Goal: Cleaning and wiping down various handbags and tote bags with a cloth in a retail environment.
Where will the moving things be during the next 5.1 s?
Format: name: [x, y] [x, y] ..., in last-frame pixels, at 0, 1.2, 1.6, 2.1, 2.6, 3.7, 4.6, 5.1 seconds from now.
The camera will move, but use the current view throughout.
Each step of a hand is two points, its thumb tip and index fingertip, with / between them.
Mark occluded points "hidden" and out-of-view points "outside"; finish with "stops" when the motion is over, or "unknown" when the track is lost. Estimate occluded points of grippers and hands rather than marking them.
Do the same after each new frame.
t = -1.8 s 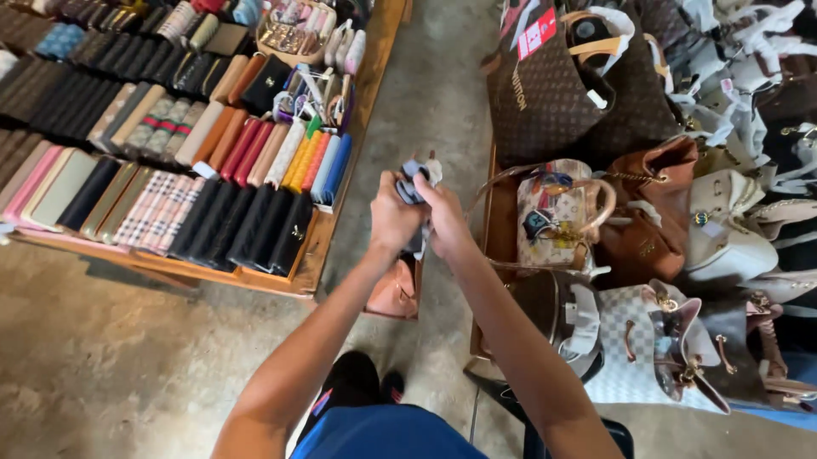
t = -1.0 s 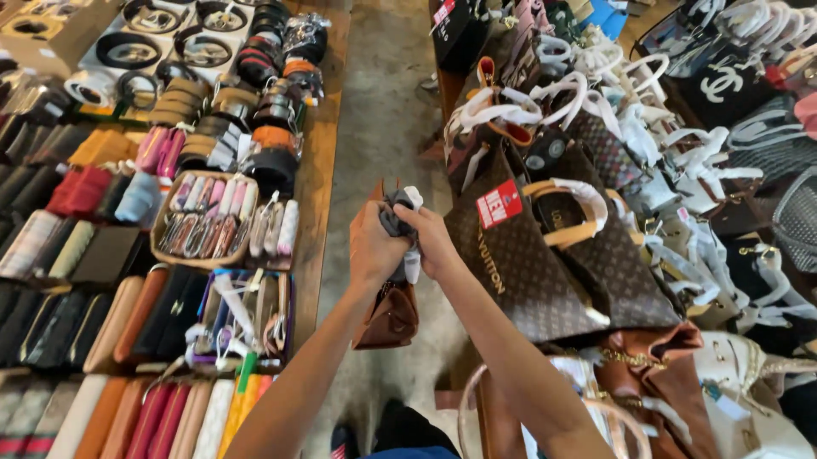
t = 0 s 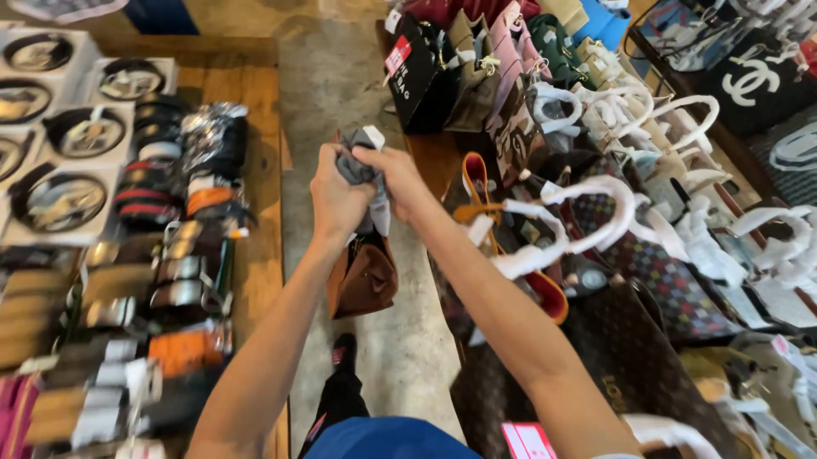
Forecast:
gray cleaning cloth: [356, 161] [470, 55] [480, 77] [446, 89] [439, 139] [481, 67] [541, 22] [550, 93]
brown leather tote bag: [364, 272] [430, 120] [433, 139] [431, 151] [446, 159] [442, 134] [449, 123] [449, 123]
left hand: [371, 178]/[346, 154] [482, 67]/[468, 51] [488, 92]/[478, 78] [456, 97]/[445, 87] [444, 145]/[440, 135] [467, 78]/[484, 61] [533, 39]/[549, 23] [537, 94]/[555, 93]
right hand: [361, 150]/[354, 153] [472, 49]/[470, 53] [484, 77]/[485, 79] [475, 116]/[491, 112] [481, 109]/[494, 109] [466, 94]/[498, 83] [547, 95]/[558, 95] [540, 129]/[587, 114]

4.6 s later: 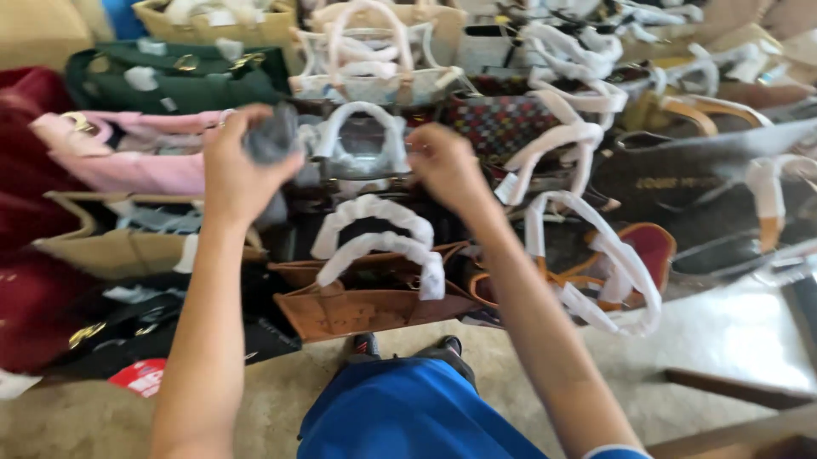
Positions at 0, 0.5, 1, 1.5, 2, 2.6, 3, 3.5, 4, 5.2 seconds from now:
gray cleaning cloth: [272, 136] [336, 136] [328, 153] [325, 144] [125, 226] [137, 328] [141, 342] [117, 400] outside [196, 240]
black tote bag with red tag: [166, 331] [166, 331] [166, 331] [166, 331] [166, 331] [199, 329] [194, 332] [174, 362] [162, 420] [185, 352]
khaki canvas tote bag: [147, 238] [147, 238] [147, 238] [147, 238] [147, 238] [147, 238] [147, 238] [147, 238] [147, 238] [176, 240]
dark handbag with wrapped handles: [361, 166] [370, 153] [373, 176] [382, 168] [379, 160] stops
left hand: [304, 160]/[276, 122] [337, 156]/[333, 127] [334, 171]/[329, 136] [326, 157]/[321, 126] [186, 234]/[132, 207] [119, 341]/[131, 326] [134, 366]/[130, 341] [99, 404]/[106, 390] outside [176, 242]/[188, 227]
right hand: [405, 163]/[407, 147] [392, 166]/[400, 102] [385, 181]/[376, 151] [367, 158]/[354, 112] [257, 214]/[228, 182] [231, 339]/[207, 297] [232, 344]/[212, 314] [207, 386]/[191, 372] outside/[194, 444] [203, 381]/[196, 352]

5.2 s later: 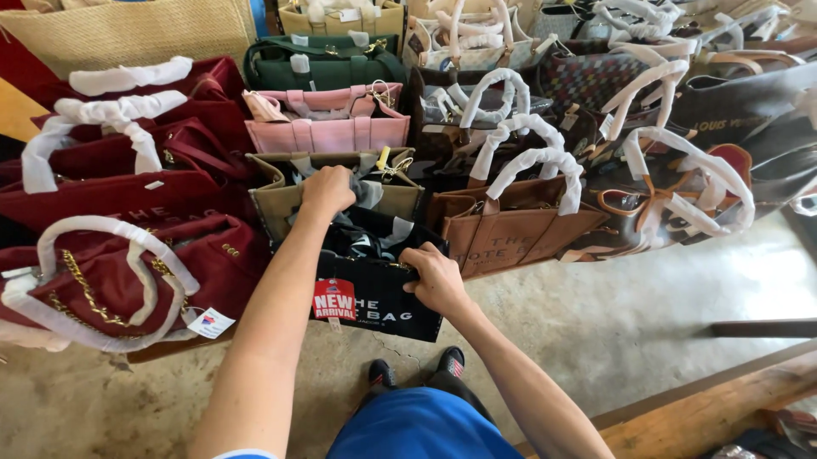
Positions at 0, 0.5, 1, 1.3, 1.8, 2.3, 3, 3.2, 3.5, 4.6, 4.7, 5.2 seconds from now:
gray cleaning cloth: [357, 191] [349, 188] [371, 156] [490, 122] outside outside outside outside outside outside outside outside
black tote bag with red tag: [370, 278] [368, 284] [385, 270] [477, 269] [755, 288] outside outside outside outside outside outside outside
khaki canvas tote bag: [338, 194] [333, 190] [334, 125] [406, 77] [790, 113] outside outside outside outside outside outside outside
left hand: [344, 193]/[349, 182] [338, 194]/[350, 182] [350, 154]/[372, 139] [469, 104]/[503, 90] outside outside outside outside outside outside outside outside
right hand: [408, 288]/[403, 262] [407, 302]/[403, 280] [445, 309]/[447, 279] [555, 331]/[569, 299] [809, 379]/outside outside outside outside outside outside outside outside

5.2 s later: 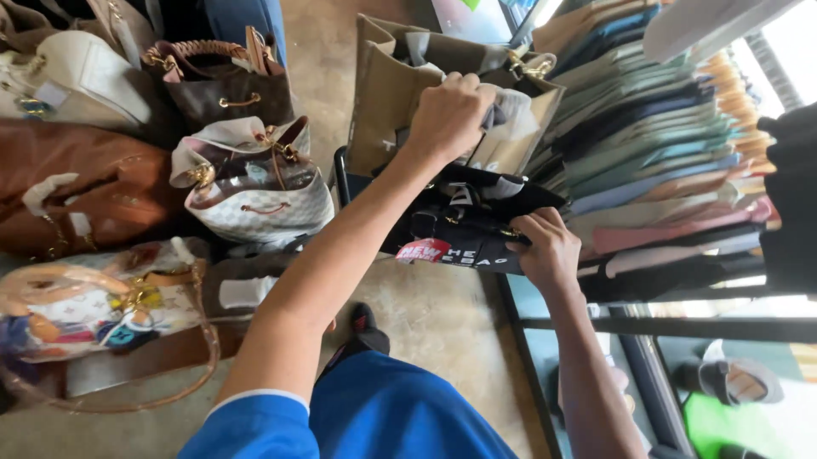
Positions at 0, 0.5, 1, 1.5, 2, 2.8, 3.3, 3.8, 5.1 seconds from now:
gray cleaning cloth: [489, 117] [437, 89] [410, 81] [400, 140] [398, 137] [403, 204] [414, 186] [437, 208] [406, 208]
black tote bag with red tag: [470, 227] [449, 188] [467, 169] [454, 169] [410, 175] [397, 183] [386, 192] [388, 194] [392, 191]
khaki canvas tote bag: [449, 108] [408, 109] [384, 104] [380, 129] stops
left hand: [472, 114]/[480, 105] [422, 94]/[426, 84] [401, 93]/[403, 78] [393, 143]/[398, 135] [403, 145]/[392, 137] [392, 189]/[376, 215] [415, 192]/[401, 195] [434, 212]/[423, 209] [406, 204]/[400, 197]
right hand: [508, 246]/[514, 226] [497, 191]/[491, 180] [504, 172]/[498, 161] [486, 176]/[479, 166] [439, 178]/[434, 164] [434, 182]/[428, 171] [432, 186]/[417, 172] [435, 187]/[414, 173] [409, 190]/[388, 173]

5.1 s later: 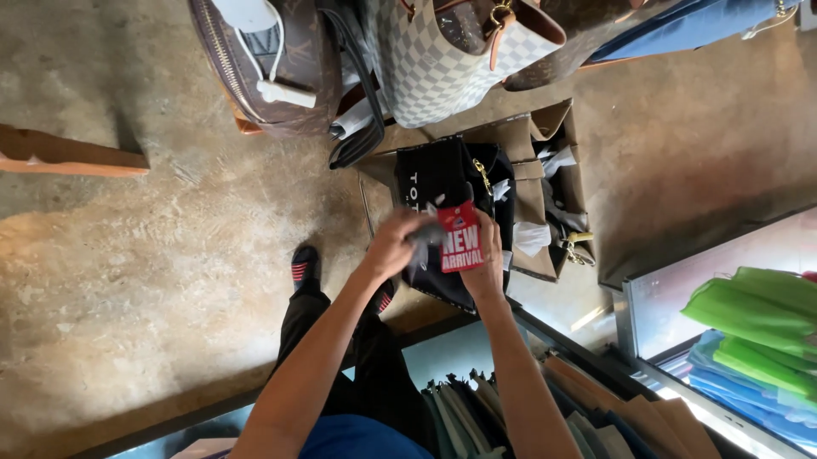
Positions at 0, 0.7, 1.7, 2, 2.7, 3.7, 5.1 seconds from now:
gray cleaning cloth: [425, 237] [410, 164] [439, 265] [418, 267] [410, 251] [414, 286] [449, 355]
black tote bag with red tag: [449, 217] [450, 211] [453, 213] [453, 216] [455, 216] [414, 270] [409, 273]
left hand: [431, 237]/[441, 228] [404, 174]/[410, 157] [421, 280]/[421, 252] [414, 282]/[413, 260] [402, 258]/[404, 237] [382, 314]/[402, 287] [433, 372]/[446, 344]
right hand: [452, 240]/[474, 209] [453, 241]/[471, 210] [478, 246]/[487, 216] [490, 264]/[495, 240] [483, 280]/[487, 272] [453, 266]/[461, 277] [485, 262]/[477, 264]

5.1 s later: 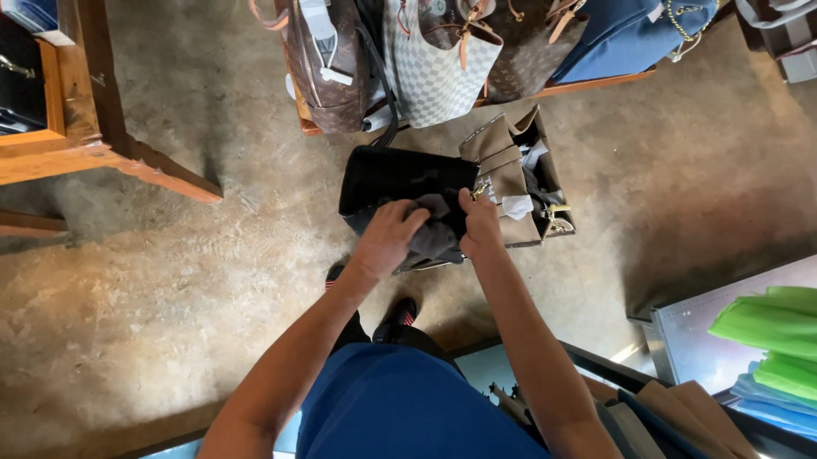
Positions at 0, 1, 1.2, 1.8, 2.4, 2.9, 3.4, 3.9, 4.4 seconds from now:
gray cleaning cloth: [430, 229] [437, 164] [462, 158] [548, 151] [510, 146] [513, 162] [490, 242] [439, 231] [438, 203]
black tote bag with red tag: [408, 198] [456, 242] [460, 249] [476, 241] [462, 223] [460, 210] [495, 186] [526, 188] [536, 190]
left hand: [421, 249]/[427, 215] [452, 187]/[446, 153] [471, 182]/[468, 148] [536, 158]/[552, 136] [520, 180]/[500, 132] [484, 184]/[511, 158] [463, 233]/[501, 226] [435, 238]/[453, 227] [442, 231]/[470, 214]
right hand: [462, 187]/[457, 190] [538, 266]/[530, 234] [562, 274]/[548, 228] [518, 271]/[520, 247] [507, 248]/[516, 235] [511, 238]/[525, 221] [535, 231]/[539, 209] [552, 230]/[563, 207] [559, 227]/[561, 206]

